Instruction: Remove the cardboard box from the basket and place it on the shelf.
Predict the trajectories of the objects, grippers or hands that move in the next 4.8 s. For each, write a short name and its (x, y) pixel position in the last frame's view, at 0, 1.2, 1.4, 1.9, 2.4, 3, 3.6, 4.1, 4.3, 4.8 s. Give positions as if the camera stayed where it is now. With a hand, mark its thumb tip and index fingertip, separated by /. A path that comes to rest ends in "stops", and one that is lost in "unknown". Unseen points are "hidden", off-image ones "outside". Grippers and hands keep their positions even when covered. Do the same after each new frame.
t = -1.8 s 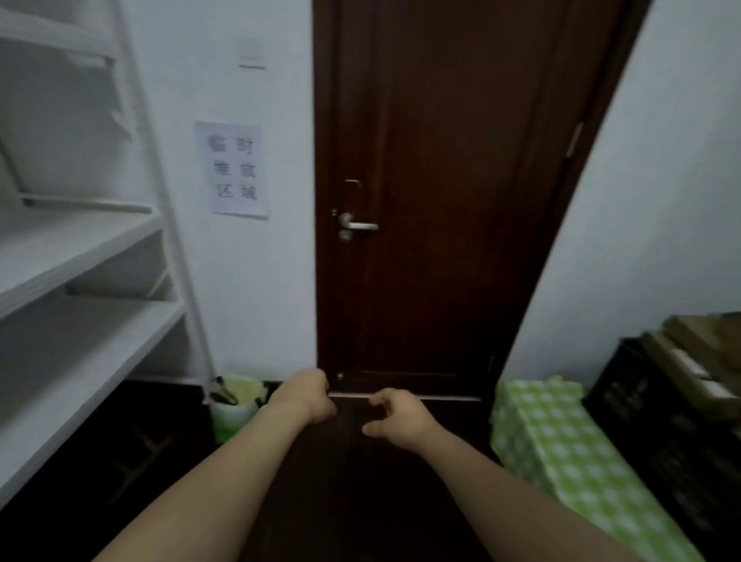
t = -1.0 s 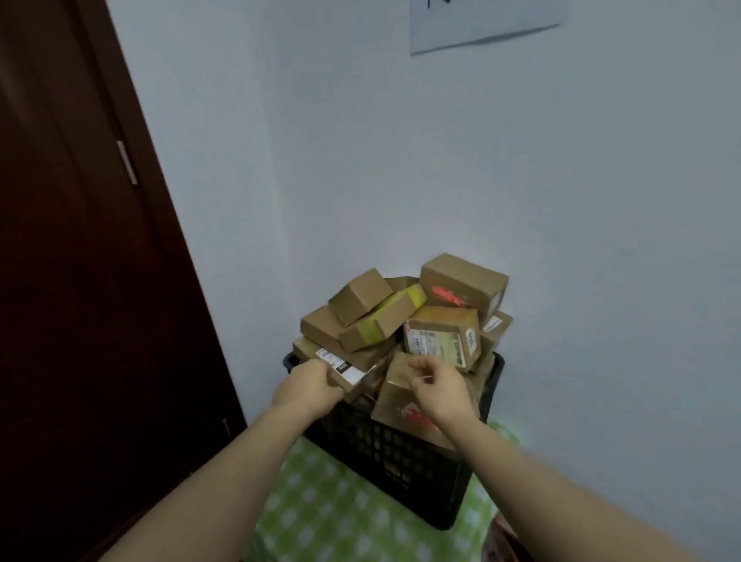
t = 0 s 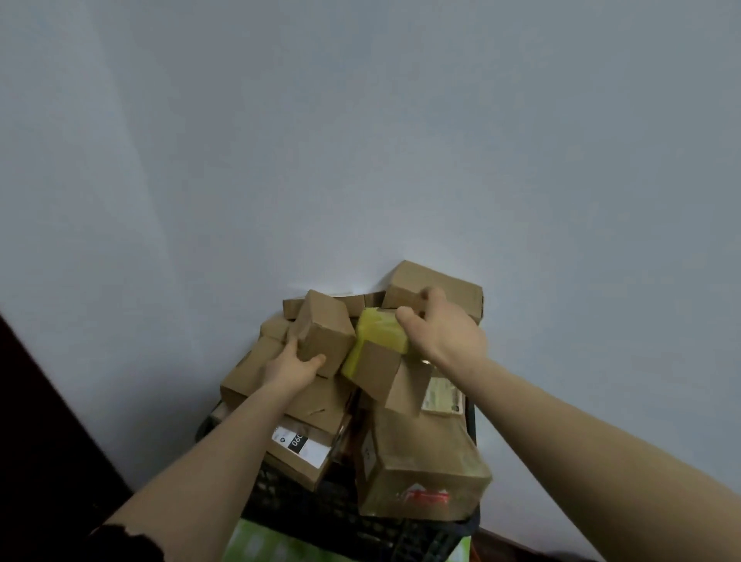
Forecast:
flat cardboard box with yellow tape: (382, 353) outside hidden hidden hidden hidden hidden hidden hidden hidden
left hand: (325, 353)/(298, 333) outside unknown
right hand: (402, 302)/(421, 295) (418, 463)/(399, 531) outside unknown

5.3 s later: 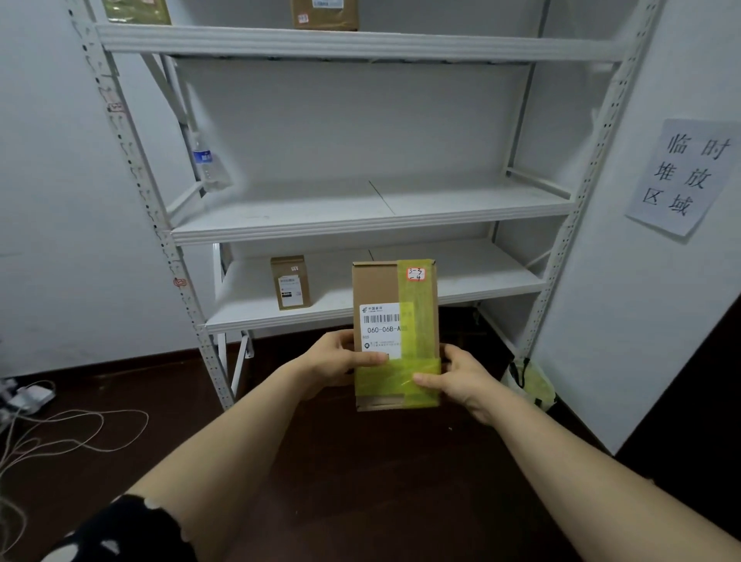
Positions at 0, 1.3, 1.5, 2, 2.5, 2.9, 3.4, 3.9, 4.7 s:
flat cardboard box with yellow tape: (396, 335) (341, 273) (340, 269) (331, 274) (325, 274) stops
left hand: (386, 363)/(380, 342) (291, 304)/(284, 298) (286, 304)/(277, 300) (281, 308)/(268, 299) (282, 311)/(274, 301) (287, 302)/(280, 299) (350, 281)/(353, 274) (487, 372)/(513, 367) unknown
right hand: (409, 381)/(425, 349) (347, 296)/(358, 284) (346, 289)/(354, 279) (338, 293)/(344, 284) (332, 292)/(337, 284) (336, 289)/(348, 281) (373, 279)/(382, 280) (520, 389)/(532, 396) unknown

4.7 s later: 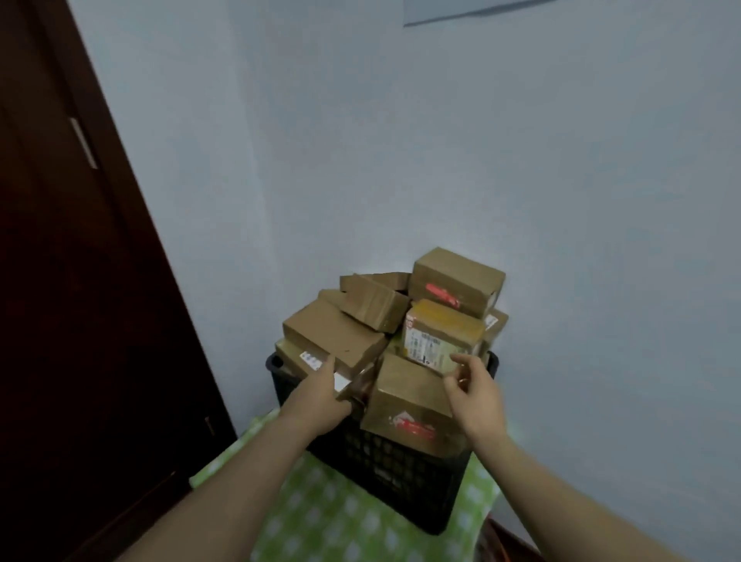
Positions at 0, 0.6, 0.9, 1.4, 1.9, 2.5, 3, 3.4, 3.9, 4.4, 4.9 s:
small cardboard box with orange tape and pale green label: (442, 337) (442, 337) (439, 336) (413, 309) (278, 347) outside hidden hidden hidden hidden hidden
left hand: (349, 401)/(342, 364) (391, 322)/(379, 283) (409, 321)/(410, 313) (388, 291)/(411, 258) (288, 374)/(269, 347) outside unknown
right hand: (446, 374)/(449, 357) (453, 350)/(482, 324) (450, 358)/(473, 318) (415, 339)/(446, 323) (310, 399)/(318, 353) outside unknown

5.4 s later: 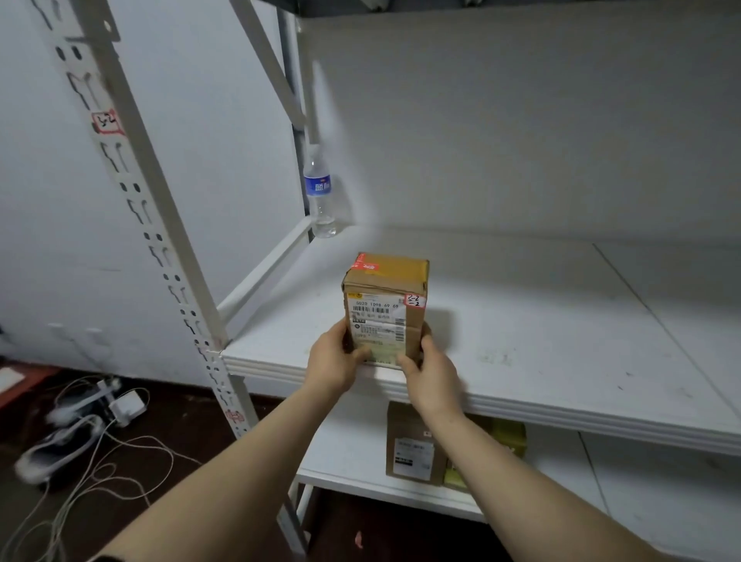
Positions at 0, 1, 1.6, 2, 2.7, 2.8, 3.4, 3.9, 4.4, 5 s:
small cardboard box with orange tape and pale green label: (386, 311) (385, 336) stops
left hand: (365, 354)/(365, 328) outside unknown
right hand: (401, 354)/(406, 328) outside unknown

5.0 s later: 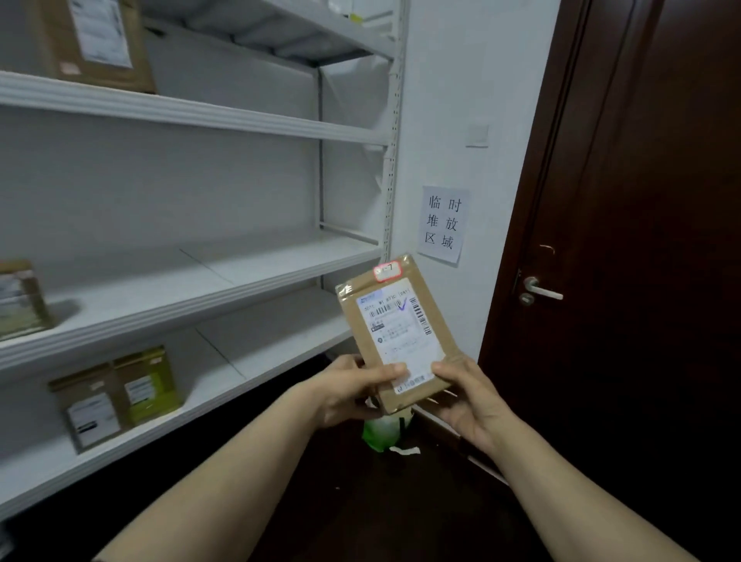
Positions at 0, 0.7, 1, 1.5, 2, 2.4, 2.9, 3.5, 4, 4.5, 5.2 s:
cardboard box with blue check mark on label: (399, 334) (360, 342) (348, 346) (322, 353) (301, 365) (287, 375) (228, 390) (188, 298) (237, 250) (260, 245) (260, 242)
left hand: (410, 378)/(397, 368) (362, 388)/(350, 359) (349, 392)/(337, 364) (324, 400)/(308, 370) (299, 392)/(285, 389) (285, 409)/(273, 400) (219, 428)/(207, 415) (179, 338)/(156, 304) (236, 274)/(220, 259) (262, 270)/(243, 258) (251, 272)/(238, 260)
right hand: (423, 373)/(430, 352) (386, 382)/(386, 351) (376, 383)/(372, 355) (352, 386)/(352, 359) (332, 398)/(326, 372) (323, 411)/(314, 380) (263, 423)/(254, 394) (205, 324)/(207, 306) (251, 272)/(251, 258) (269, 270)/(273, 260) (277, 270)/(289, 259)

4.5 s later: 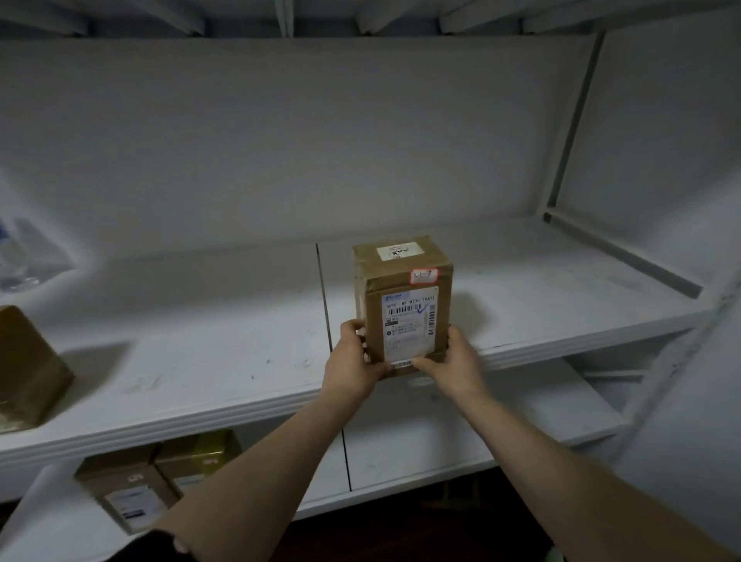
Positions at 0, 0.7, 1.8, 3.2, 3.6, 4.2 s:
left hand: (395, 367)/(366, 325) (372, 364)/(357, 325) unknown
right hand: (412, 362)/(430, 332) (431, 362)/(466, 332) unknown

